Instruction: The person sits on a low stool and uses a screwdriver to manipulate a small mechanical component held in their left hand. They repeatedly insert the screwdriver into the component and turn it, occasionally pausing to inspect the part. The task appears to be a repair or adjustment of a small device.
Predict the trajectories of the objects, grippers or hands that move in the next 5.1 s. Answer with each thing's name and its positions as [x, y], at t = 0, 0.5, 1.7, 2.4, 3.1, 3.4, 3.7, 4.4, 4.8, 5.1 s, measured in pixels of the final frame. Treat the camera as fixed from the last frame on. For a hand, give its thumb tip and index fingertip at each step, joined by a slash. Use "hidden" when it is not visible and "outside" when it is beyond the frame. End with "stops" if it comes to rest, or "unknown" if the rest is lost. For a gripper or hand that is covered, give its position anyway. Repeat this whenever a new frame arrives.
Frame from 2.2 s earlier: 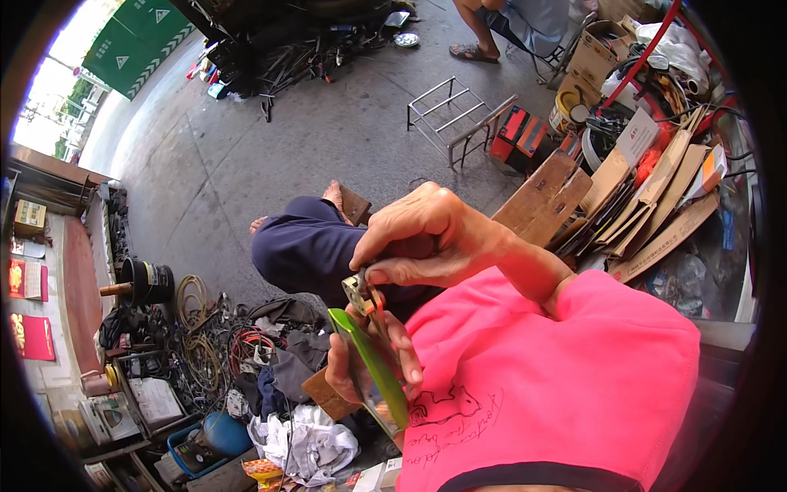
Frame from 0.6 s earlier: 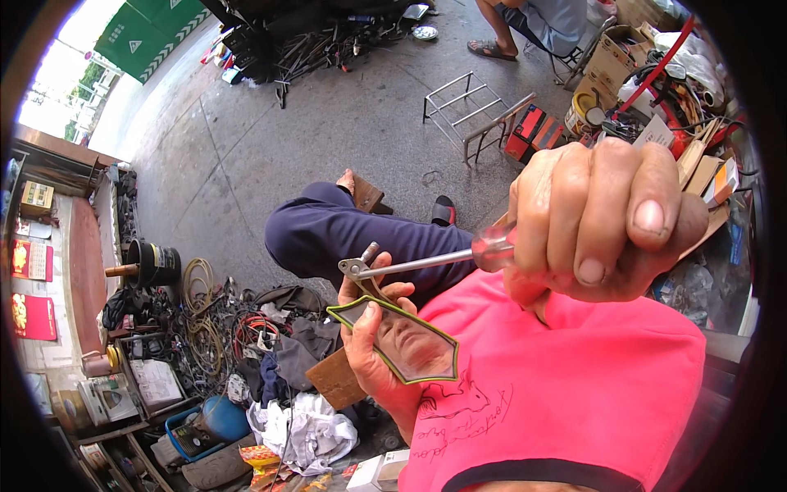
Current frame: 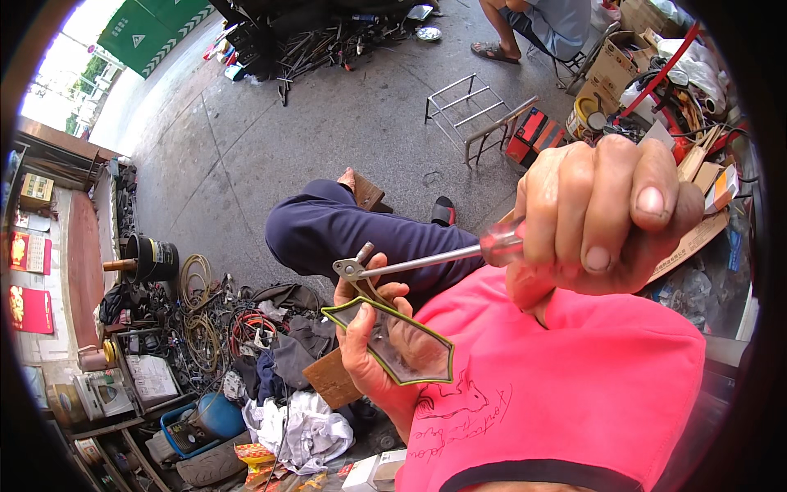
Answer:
green-framed mirror with metal bracket: [391, 337] [369, 334] hidden hidden [336, 363] [347, 362] stops
red-handled screwdriver: [494, 247] [434, 267] [372, 324] [385, 324] [407, 296] [403, 302] stops
left hand: [361, 303]/[351, 261] [350, 312]/[309, 293] [287, 345]/[278, 348] [282, 345]/[277, 348] [291, 346]/[283, 342] [296, 344]/[283, 328] [295, 345]/[284, 328] [293, 346]/[288, 324] [298, 342]/[289, 324] [303, 341]/[288, 325]
right hand: [680, 197]/[657, 222] [480, 271]/[455, 145] [407, 336]/[398, 319] [406, 333]/[398, 314] [437, 302]/[422, 272] [433, 308]/[418, 275] [426, 316]/[415, 278] [425, 313]/[415, 280] [425, 315]/[418, 280] [422, 301]/[413, 282]

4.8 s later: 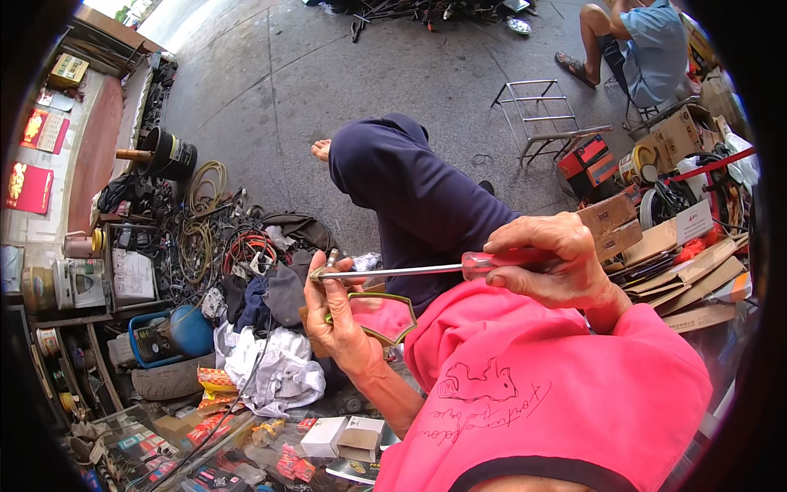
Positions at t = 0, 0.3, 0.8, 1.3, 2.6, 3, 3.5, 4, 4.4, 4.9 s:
green-framed mirror with metal bracket: [373, 315] [373, 314] [372, 316] [339, 314] [330, 312] [400, 306] [436, 284] [438, 289] stops
red-handled screwdriver: [470, 266] [470, 264] [472, 263] [461, 274] [458, 281] [510, 246] [526, 201] [528, 216] [518, 215] [522, 250]
left hand: [327, 278]/[319, 255] [332, 278]/[317, 256] [341, 275]/[322, 256] [342, 285]/[326, 269] [332, 285]/[317, 267] [340, 290]/[342, 251] [374, 275]/[370, 239] [374, 277]/[382, 250] [371, 272]/[378, 250] [401, 276]/[387, 251]
right hand: [491, 287]/[497, 248] [494, 272]/[493, 249] [496, 268]/[491, 250] [482, 268]/[472, 260] [476, 296]/[467, 275] [528, 258]/[523, 227] [578, 194]/[570, 136] [581, 184]/[579, 152] [552, 232]/[557, 142] [547, 306]/[569, 202]

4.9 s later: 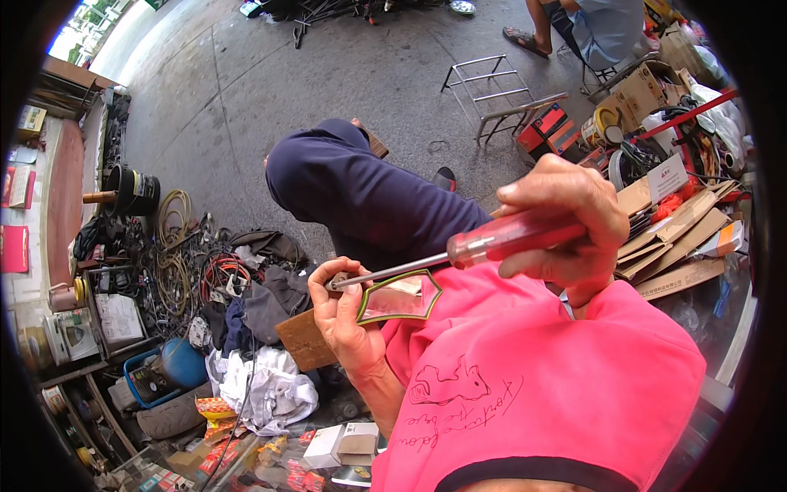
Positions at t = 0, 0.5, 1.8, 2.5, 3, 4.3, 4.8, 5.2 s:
red-handled screwdriver: [461, 251] [443, 259] [439, 255] [433, 231] [431, 226] [437, 226] [437, 238] [447, 232]
left hand: [355, 285]/[338, 262] [347, 279]/[334, 270] [337, 294]/[313, 268] [327, 292]/[311, 268] [310, 289]/[309, 266] [313, 283]/[317, 261] [321, 277]/[328, 254] [335, 271]/[346, 247]
right hand: [498, 306]/[509, 189] [472, 292]/[472, 182] [470, 281]/[490, 208] [457, 241]/[469, 175] [454, 223]/[464, 180] [459, 230]/[473, 183] [472, 244]/[472, 201] [471, 232]/[482, 174]

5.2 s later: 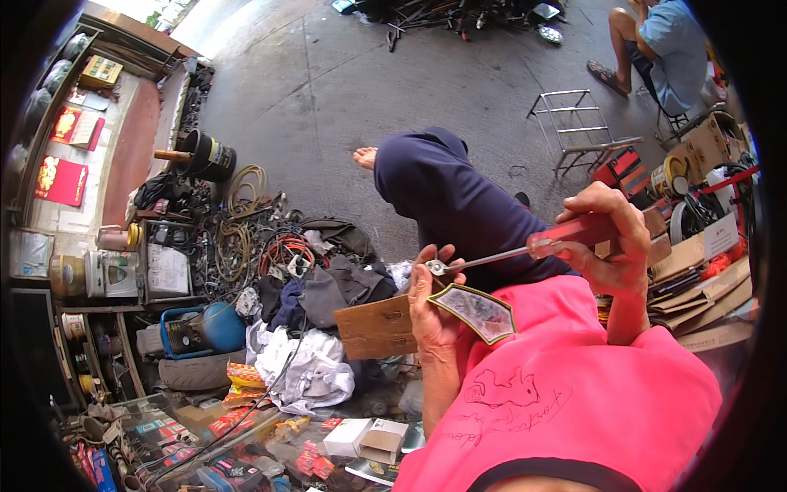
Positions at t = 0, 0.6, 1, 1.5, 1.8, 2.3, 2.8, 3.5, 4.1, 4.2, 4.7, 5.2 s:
green-framed mirror with metal bracket: [469, 309] [447, 306] [453, 313] [453, 317] [454, 315] [452, 315] [451, 321] [461, 319] [461, 319] [468, 322] [475, 327] [467, 299]
red-handled screwdriver: [536, 246] [569, 232] [544, 245] [537, 242] [537, 243] [530, 251] [527, 249] [534, 237] [631, 212] [593, 241] [535, 267] [528, 213]
left hand: [415, 268]/[429, 247] [394, 268]/[402, 243] [398, 271]/[403, 244] [394, 270]/[406, 255] [396, 270]/[410, 255] [396, 271]/[409, 257] [398, 273]/[416, 258] [450, 290]/[415, 247] [444, 292]/[469, 254] [449, 294]/[480, 255] [454, 294]/[488, 265] [429, 262]/[472, 232]
right hand: [554, 250]/[573, 201] [590, 253]/[625, 195] [571, 264]/[603, 205] [563, 254]/[590, 202] [557, 257]/[587, 204] [549, 278]/[576, 208] [541, 267]/[573, 208] [551, 251]/[575, 194] [602, 215]/[608, 201] [560, 241]/[563, 227] [509, 277]/[505, 254] [494, 219]/[499, 203]

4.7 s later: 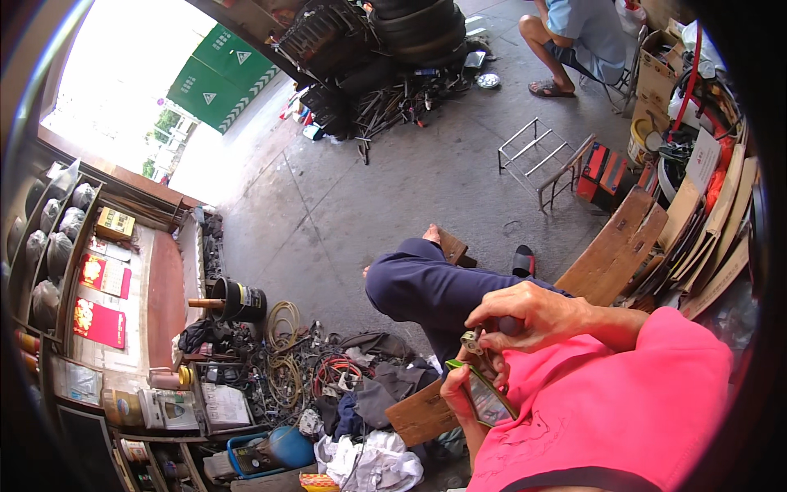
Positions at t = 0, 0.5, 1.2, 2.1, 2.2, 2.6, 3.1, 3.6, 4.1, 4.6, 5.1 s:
green-framed mirror with metal bracket: [483, 387] [463, 370] [455, 380] [471, 377] [467, 377] [452, 383] [456, 397] [447, 403] stops
red-handled screwdriver: [505, 326] [477, 290] [480, 314] [487, 306] [478, 306] [466, 328] [446, 333] [429, 336] [434, 337] [431, 323] [451, 312]
left hand: [456, 368]/[479, 335] [423, 352]/[450, 318] [417, 361]/[439, 335] [431, 358]/[459, 330] [427, 360]/[454, 331] [406, 371]/[437, 343] [409, 390]/[441, 357] [398, 402]/[444, 371] [389, 401]/[438, 377] [388, 392]/[428, 355] [393, 389]/[429, 346]
right hand: [485, 342]/[475, 327] [451, 307]/[450, 295] [453, 325]/[451, 315] [458, 315]/[460, 308] [452, 314]/[453, 308] [436, 344]/[444, 328] [418, 349]/[425, 336] [402, 353]/[409, 342] [406, 363]/[414, 350] [400, 346]/[406, 336] [420, 333]/[420, 326]

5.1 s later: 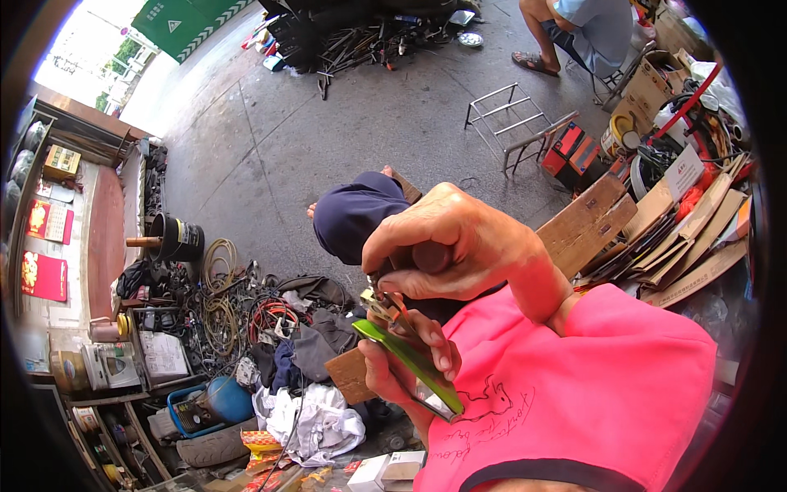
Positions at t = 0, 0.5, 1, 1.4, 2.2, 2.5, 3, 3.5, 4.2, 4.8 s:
left hand: [345, 347]/[389, 296] [340, 361]/[389, 308] [337, 342]/[388, 301] [333, 342]/[381, 304] [339, 333]/[390, 287] [342, 337]/[397, 292] [337, 335]/[392, 288] [340, 347]/[401, 306] [336, 335]/[379, 293] [355, 325]/[396, 285]
right hand: [387, 280]/[389, 271] [394, 306]/[380, 281] [389, 282]/[382, 273] [369, 285]/[374, 277] [385, 281]/[391, 277] [377, 276]/[386, 272] [384, 277]/[389, 275] [391, 292]/[395, 288] [383, 296]/[387, 283] [379, 284]/[385, 276]

